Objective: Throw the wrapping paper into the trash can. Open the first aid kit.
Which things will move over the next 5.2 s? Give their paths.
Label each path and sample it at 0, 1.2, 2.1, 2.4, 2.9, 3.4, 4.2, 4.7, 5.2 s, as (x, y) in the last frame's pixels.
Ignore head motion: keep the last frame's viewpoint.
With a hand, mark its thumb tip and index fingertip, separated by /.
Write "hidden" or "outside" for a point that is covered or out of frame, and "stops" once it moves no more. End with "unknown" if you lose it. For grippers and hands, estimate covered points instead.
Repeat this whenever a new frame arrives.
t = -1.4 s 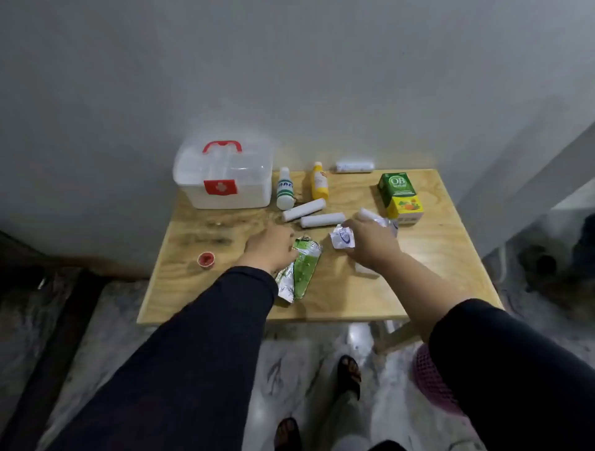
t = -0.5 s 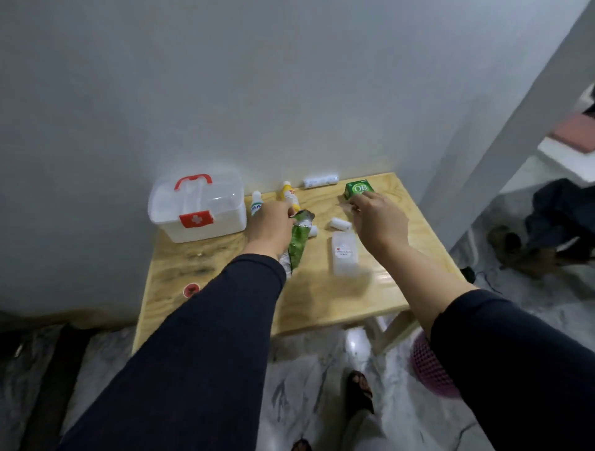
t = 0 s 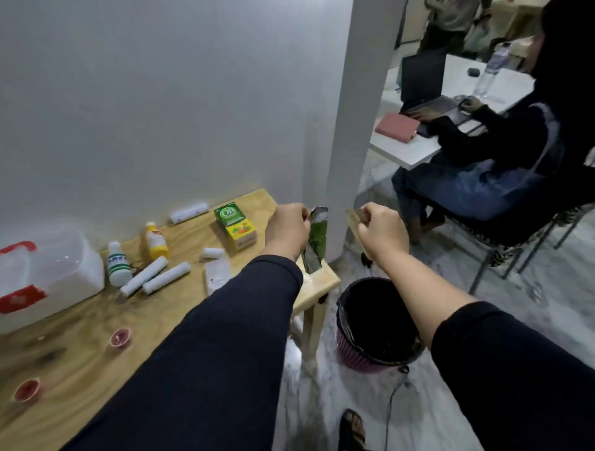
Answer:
green and silver foil wrappers: (316, 238) (407, 324) hidden hidden hidden hidden hidden hidden hidden
white and blue wrapper: (355, 226) (403, 317) hidden hidden hidden hidden hidden hidden hidden
first aid kit with clear lid and red handle: (42, 279) (42, 279) (42, 279) (42, 279) (38, 273) (34, 281) (20, 282) (14, 274) (17, 267)
left hand: (305, 220)/(308, 221) (381, 274)/(372, 255) (54, 342)/(49, 311) outside outside outside outside outside outside
right hand: (365, 220)/(361, 213) (400, 278)/(398, 260) (116, 326)/(117, 290) (46, 296)/(27, 265) (47, 302)/(27, 273) (37, 312)/(18, 285) (31, 292)/(42, 265) (26, 294)/(67, 252) (22, 294)/(66, 253)

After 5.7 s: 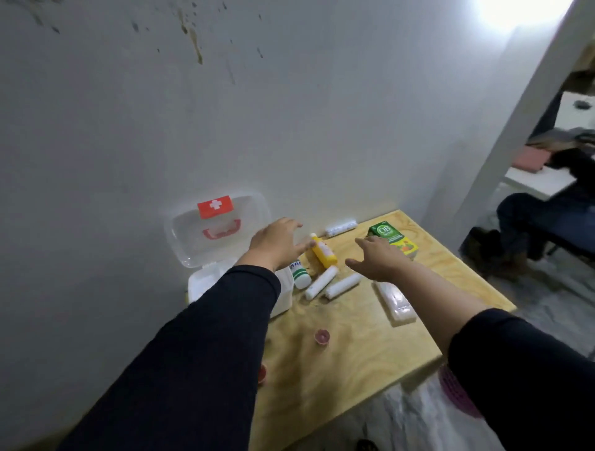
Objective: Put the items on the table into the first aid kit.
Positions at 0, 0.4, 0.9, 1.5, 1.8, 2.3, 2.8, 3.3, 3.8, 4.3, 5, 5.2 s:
green and yellow medicine box: (393, 239) (393, 239) (391, 238) (326, 220) (277, 252) (251, 277) (252, 282) (255, 287) stops
clear flat plastic case: (395, 300) (395, 300) (395, 300) (395, 300) (395, 300) (395, 300) (395, 300) (395, 300) (395, 300) (394, 292) (343, 253) (301, 258)
left hand: (315, 239)/(301, 221) (368, 246)/(357, 233) (375, 254)/(363, 242) (316, 247)/(304, 237) (254, 284)/(230, 270) (247, 299)/(218, 288) (243, 299)/(216, 284) (244, 298)/(218, 293) (331, 270)/(316, 265) (371, 302)/(356, 288) (306, 275)/(287, 263) (267, 289)/(245, 276)
right hand: (345, 258)/(357, 238) (402, 253)/(409, 241) (387, 246)/(400, 236) (330, 229)/(326, 203) (279, 259)/(277, 232) (254, 284)/(252, 261) (255, 290)/(253, 265) (260, 275)/(255, 254) (357, 265)/(355, 254) (390, 301)/(407, 295) (356, 273)/(356, 247) (316, 272)/(313, 244)

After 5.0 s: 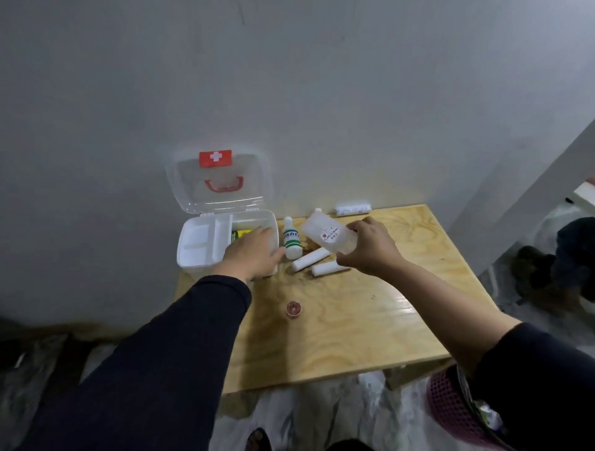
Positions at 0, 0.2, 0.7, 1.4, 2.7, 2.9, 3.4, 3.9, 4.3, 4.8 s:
clear flat plastic case: (330, 233) (284, 228) (243, 232) stops
white bottle with green label: (291, 239) (291, 239) (291, 239) (291, 239) (284, 196) (267, 195) (254, 229) stops
left hand: (285, 245)/(274, 230) (245, 249)/(231, 233) (227, 257)/(210, 241) (225, 257)/(211, 235) (224, 256)/(209, 230) (224, 255)/(209, 230) (224, 257)/(208, 231) (229, 241)/(212, 235) (290, 209)/(288, 202) (309, 230)/(303, 226)
right hand: (336, 256)/(347, 230) (294, 245)/(303, 217) (250, 241)/(258, 222) (251, 237)/(254, 235) (273, 205)/(289, 192) (255, 204)/(271, 189) (251, 231)/(257, 218) (262, 210)/(267, 196) (320, 216)/(321, 210) (315, 223)/(326, 227)

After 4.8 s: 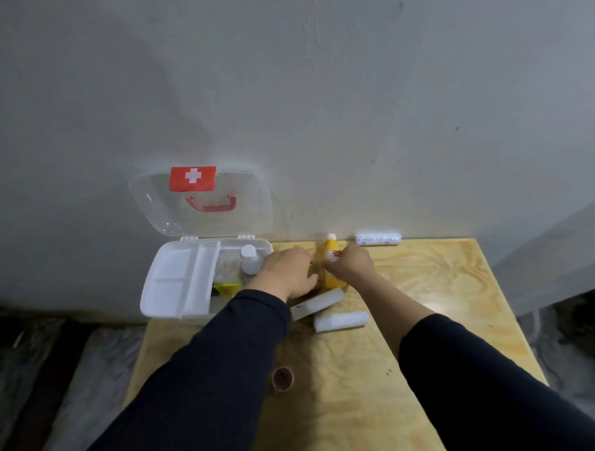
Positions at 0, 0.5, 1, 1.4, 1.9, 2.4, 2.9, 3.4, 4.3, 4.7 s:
yellow bottle with white cap: (334, 263) (331, 245) (251, 262) (241, 281) (246, 287) (253, 283) stops
pair of long white gauze rolls: (329, 312) (329, 312) (329, 312) (329, 312) (329, 312) (329, 312) (312, 312) (314, 265) (211, 274) (220, 287)
left hand: (317, 273)/(311, 261) (303, 264)/(301, 251) (228, 291)/(220, 248) (217, 316)/(208, 272) (213, 308)/(204, 267) (221, 310)/(208, 266) (219, 306)/(208, 266) (219, 309)/(209, 269) (193, 305)/(180, 269) (194, 307)/(180, 271)
right hand: (327, 259)/(339, 268) (324, 245)/(337, 239) (240, 270)/(260, 247) (238, 283)/(247, 262) (254, 284)/(250, 260) (316, 299)/(305, 276) (326, 319)/(309, 290) (307, 285)/(316, 257) (208, 299)/(216, 265) (207, 304)/(215, 267)

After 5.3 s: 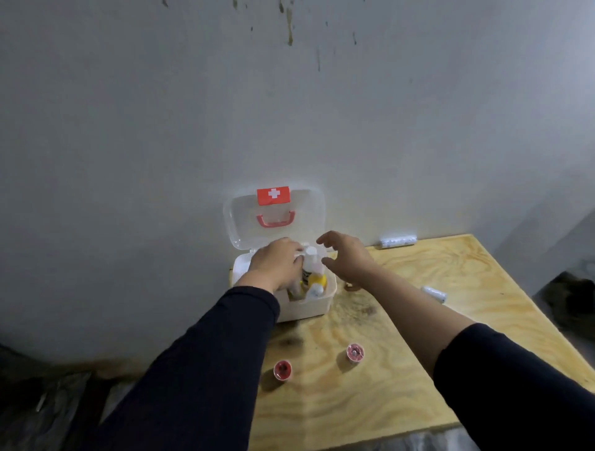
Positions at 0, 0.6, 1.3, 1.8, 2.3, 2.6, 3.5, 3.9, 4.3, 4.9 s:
short white gauze roll: (433, 295) (432, 291) (401, 252) (404, 256) (385, 233) (348, 234) (247, 294) stops
long gauze roll in printed wrap: (398, 241) (398, 241) (398, 238) (401, 249) (384, 226) (345, 225) (293, 261) (270, 277) stops
left hand: (301, 254)/(302, 245) (393, 274)/(386, 270) (383, 258)/(373, 256) (387, 257)/(378, 254) (365, 237)/(358, 233) (315, 233)/(316, 228) (258, 300)/(233, 268) (255, 299)/(233, 268) (256, 294)/(238, 263) (283, 345)/(285, 331)
right hand: (326, 258)/(319, 241) (430, 288)/(430, 281) (400, 250)/(388, 236) (405, 257)/(399, 246) (382, 239)/(377, 227) (339, 237)/(341, 225) (242, 288)/(251, 275) (271, 273)/(271, 262) (289, 276)/(288, 266) (336, 351)/(335, 328)

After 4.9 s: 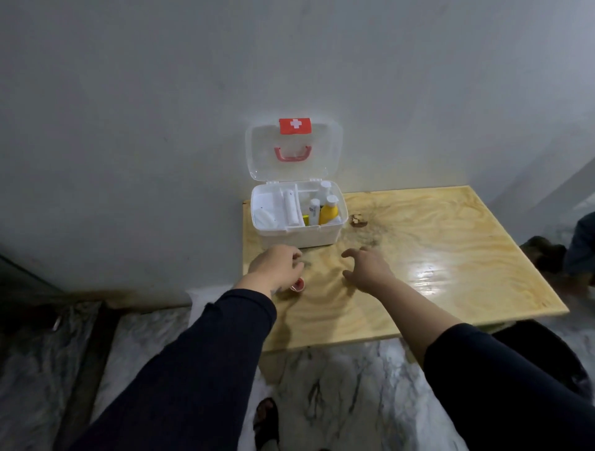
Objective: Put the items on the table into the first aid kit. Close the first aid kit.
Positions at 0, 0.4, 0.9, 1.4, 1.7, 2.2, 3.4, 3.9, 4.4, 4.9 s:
first aid kit with clear lid and red handle: (296, 188) (296, 188) (296, 188) (296, 188) (296, 188) (296, 188) (295, 190) (300, 204) (300, 206) (295, 195)
small jar with red lid: (297, 285) (297, 285) (300, 279) (272, 195) (261, 197) stops
left hand: (302, 259)/(301, 251) (286, 294)/(282, 285) (268, 285)/(266, 275) (269, 225)/(256, 212) (273, 220)/(259, 205) (275, 221)/(255, 204) (270, 192)/(245, 185) (287, 196)/(270, 180) (293, 220)/(273, 186) (285, 208)/(273, 174)
right hand: (345, 270)/(343, 254) (301, 291)/(303, 271) (298, 281)/(291, 273) (270, 194)/(263, 189) (273, 194)/(251, 193) (275, 190)/(258, 178) (308, 158)/(302, 140) (314, 219)/(307, 205) (312, 222)/(316, 193) (308, 210)/(311, 178)

